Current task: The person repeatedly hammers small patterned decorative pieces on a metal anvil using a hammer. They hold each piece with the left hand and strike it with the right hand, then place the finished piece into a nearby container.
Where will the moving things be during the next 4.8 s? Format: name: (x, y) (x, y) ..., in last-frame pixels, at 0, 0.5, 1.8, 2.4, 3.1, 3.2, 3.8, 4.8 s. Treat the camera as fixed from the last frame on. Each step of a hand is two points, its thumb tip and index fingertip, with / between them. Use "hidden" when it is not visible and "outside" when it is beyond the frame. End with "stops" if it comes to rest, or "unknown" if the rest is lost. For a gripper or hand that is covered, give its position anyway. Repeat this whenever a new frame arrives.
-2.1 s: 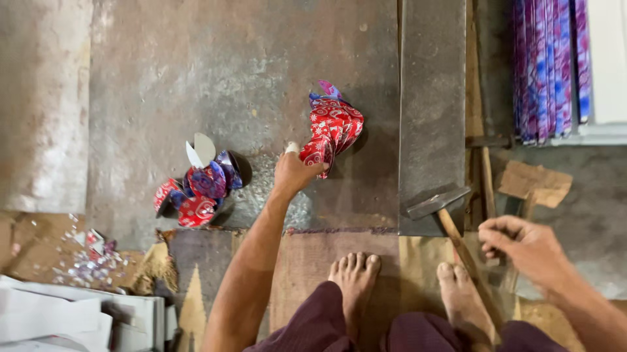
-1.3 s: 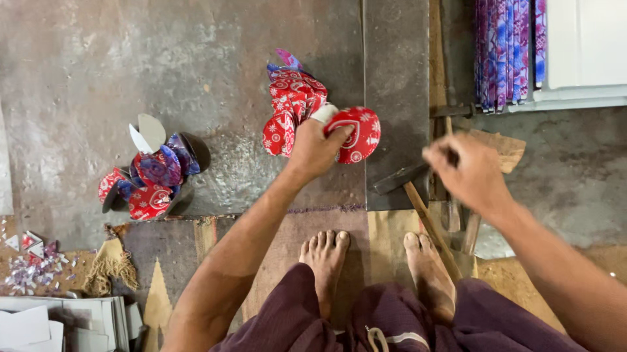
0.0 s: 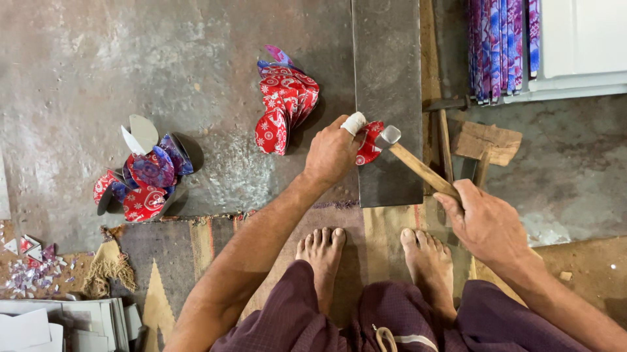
metal hammer with light wooden handle: (416, 165) (425, 165) (421, 164) (432, 169) (423, 215) stops
red patterned slit metal disc: (365, 143) (369, 143) (373, 143) (373, 142) (358, 100) (339, 91) (319, 107) (328, 104)
left hand: (361, 137)/(363, 124) (362, 136)/(365, 125) (364, 142)/(369, 127) (364, 138)/(368, 126) (337, 114)/(345, 114) (326, 111)/(335, 118) (313, 130)/(313, 133) (320, 127)/(317, 131)
right hand: (441, 200)/(459, 196) (443, 195)/(462, 194) (448, 200)/(460, 201) (446, 199)/(457, 207) (457, 191)/(447, 183) (452, 182)/(444, 176) (380, 137)/(380, 136) (382, 136)/(391, 132)

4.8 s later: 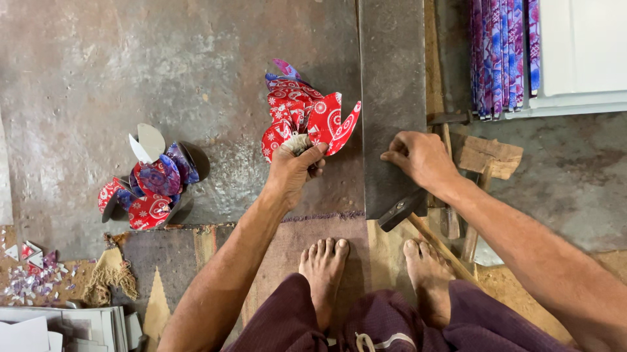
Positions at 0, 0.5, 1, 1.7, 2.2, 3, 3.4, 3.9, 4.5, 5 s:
metal hammer with light wooden handle: (426, 234) (426, 234) (426, 234) (441, 219) (439, 175) (454, 168) (435, 195) (425, 229) stops
red patterned slit metal disc: (331, 124) (329, 126) (355, 118) (394, 131) (395, 137) (393, 141) (396, 138) (381, 147) (350, 166) (331, 166)
left hand: (323, 146)/(319, 150) (321, 148)/(318, 151) (340, 138)/(337, 141) (375, 139)/(367, 136) (377, 142)/(370, 142) (378, 142)/(370, 140) (377, 142)/(369, 138) (367, 133)/(371, 125) (357, 152)/(348, 152) (335, 152)/(328, 153)
right hand: (385, 156)/(395, 153) (394, 151)/(401, 152) (385, 153)/(383, 146) (459, 241)/(474, 240) (451, 205)/(460, 203) (472, 205)/(475, 201) (442, 221)/(449, 227) (475, 207)/(463, 195) (415, 176)/(419, 177) (381, 163)/(383, 161)

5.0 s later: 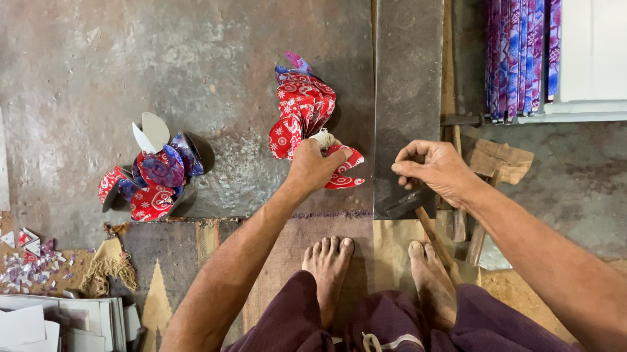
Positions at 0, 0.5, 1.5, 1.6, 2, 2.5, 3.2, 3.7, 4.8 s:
metal hammer with light wooden handle: (431, 231) (431, 231) (448, 214) (453, 216) (433, 195) (439, 194) (476, 200) (427, 215) (435, 213)
red patterned slit metal disc: (343, 166) (354, 167) (378, 177) (379, 178) (381, 178) (382, 181) (384, 180) (368, 192) (200, 159)
left hand: (348, 152)/(340, 153) (357, 152)/(352, 150) (382, 166)/(375, 161) (383, 166)/(376, 162) (386, 165)/(379, 163) (386, 167)/(380, 165) (386, 166)/(379, 165) (358, 175)/(362, 167) (195, 164)/(196, 171)
right hand: (394, 166)/(396, 164) (382, 173)/(390, 168) (466, 239)/(476, 243) (469, 235)/(473, 238) (453, 221)/(468, 218) (457, 222)/(468, 217) (486, 221)/(481, 214) (443, 232)/(439, 249) (478, 209)/(470, 202)

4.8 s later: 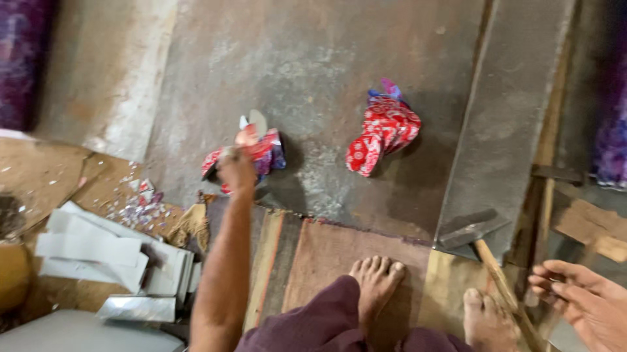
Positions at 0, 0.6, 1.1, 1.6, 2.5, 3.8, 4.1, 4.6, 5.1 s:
metal hammer with light wooden handle: (493, 269) (493, 269) (493, 269) (493, 269) (493, 269) (492, 265) (507, 266) (513, 252) (497, 239)
red patterned slit metal disc: (247, 138) (255, 159) stops
red patterned slit metal disc: (362, 154) (366, 148) (370, 145) (369, 146) (382, 156) (455, 201) (455, 193) (459, 204) (461, 207)
left hand: (241, 141)/(241, 149) (377, 163)/(348, 143) (378, 163)/(359, 154) (380, 160)/(356, 140) (387, 139)/(390, 127) (457, 195)/(455, 185) (457, 188)/(453, 178) (460, 198)/(461, 187) (462, 200)/(465, 192)
right hand: (559, 281)/(547, 267) (537, 272)/(526, 273) (516, 271)/(506, 268) (476, 309)/(478, 311) (492, 306)/(490, 303) (500, 294)/(511, 298) (515, 288)/(523, 289) (523, 284)/(532, 287) (510, 270)/(520, 273)

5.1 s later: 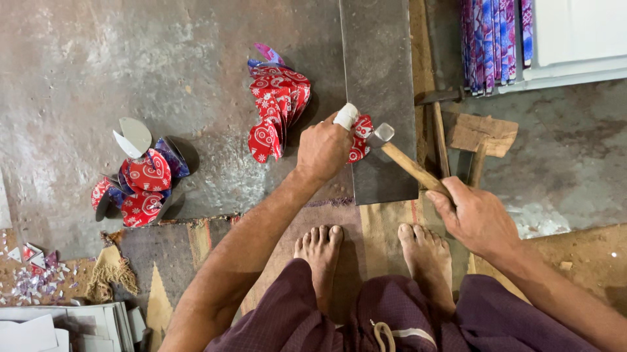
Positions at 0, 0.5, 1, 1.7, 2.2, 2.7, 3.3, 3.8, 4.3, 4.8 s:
metal hammer with light wooden handle: (408, 164) (409, 162) (428, 166) (406, 204) (411, 214) (411, 214) (414, 212) (430, 164) (421, 163) (413, 158)
red patterned slit metal disc: (357, 139) (358, 137) (359, 136) (344, 128) (323, 97) (326, 101) (372, 115) (377, 121) stops
left hand: (353, 130)/(354, 117) (349, 132)/(352, 117) (350, 132)/(351, 118) (337, 112)/(331, 97) (310, 111)/(316, 106) (317, 123)/(320, 122) (352, 126)/(345, 122) (356, 129)/(349, 126) stops
right hand: (432, 197)/(444, 195) (433, 194)/(445, 188) (437, 199)/(440, 208) (434, 210)/(428, 221) (434, 163)/(430, 165) (359, 139)/(362, 131) (438, 236)/(449, 228) (456, 203)/(464, 200) (445, 197)/(454, 200) (445, 196)/(457, 188)

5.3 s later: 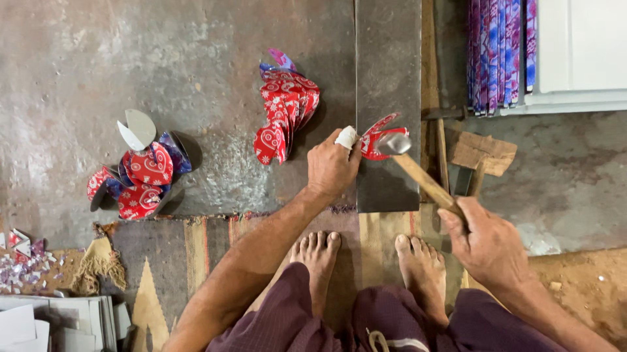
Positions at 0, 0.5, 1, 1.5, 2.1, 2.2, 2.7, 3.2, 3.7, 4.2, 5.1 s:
metal hammer with light wooden handle: (419, 176) (438, 186) (417, 205) (411, 218) (411, 218) (411, 218) (411, 218) (411, 218) (426, 200) (408, 183) (411, 182)
red patterned slit metal disc: (380, 139) (381, 139) (379, 141) (350, 150) (327, 155) (326, 152) (330, 151) (352, 160) (358, 163) stops
left hand: (360, 143)/(354, 141) (361, 141)/(354, 141) (362, 141)/(355, 130) (343, 136)/(349, 129) (331, 138)/(324, 139) (327, 136)/(324, 135) (331, 135)/(328, 136) (354, 147)/(349, 142) (360, 150)/(355, 146) stops
right hand: (443, 214)/(455, 212) (453, 223)/(453, 227) (433, 234)/(428, 245) (459, 198)/(451, 187) (360, 158)/(361, 148) (359, 154)/(360, 145) (363, 157)/(364, 148) (417, 177)/(424, 181) (440, 226)/(454, 230) (426, 208)/(438, 209) (427, 211)/(429, 220)

